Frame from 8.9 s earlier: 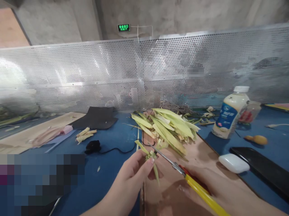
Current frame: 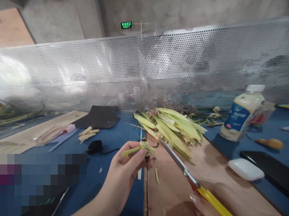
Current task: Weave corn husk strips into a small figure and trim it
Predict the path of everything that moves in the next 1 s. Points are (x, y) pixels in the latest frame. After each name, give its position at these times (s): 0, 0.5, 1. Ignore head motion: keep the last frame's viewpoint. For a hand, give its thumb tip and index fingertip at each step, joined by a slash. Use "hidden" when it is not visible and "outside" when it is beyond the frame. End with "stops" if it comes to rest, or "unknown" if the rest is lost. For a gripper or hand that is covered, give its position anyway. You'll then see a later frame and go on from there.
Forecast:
small woven corn husk figure: (144, 148) (136, 144) (132, 143)
left hand: (146, 148)/(146, 151) (135, 144)/(135, 144) (132, 142)/(133, 143)

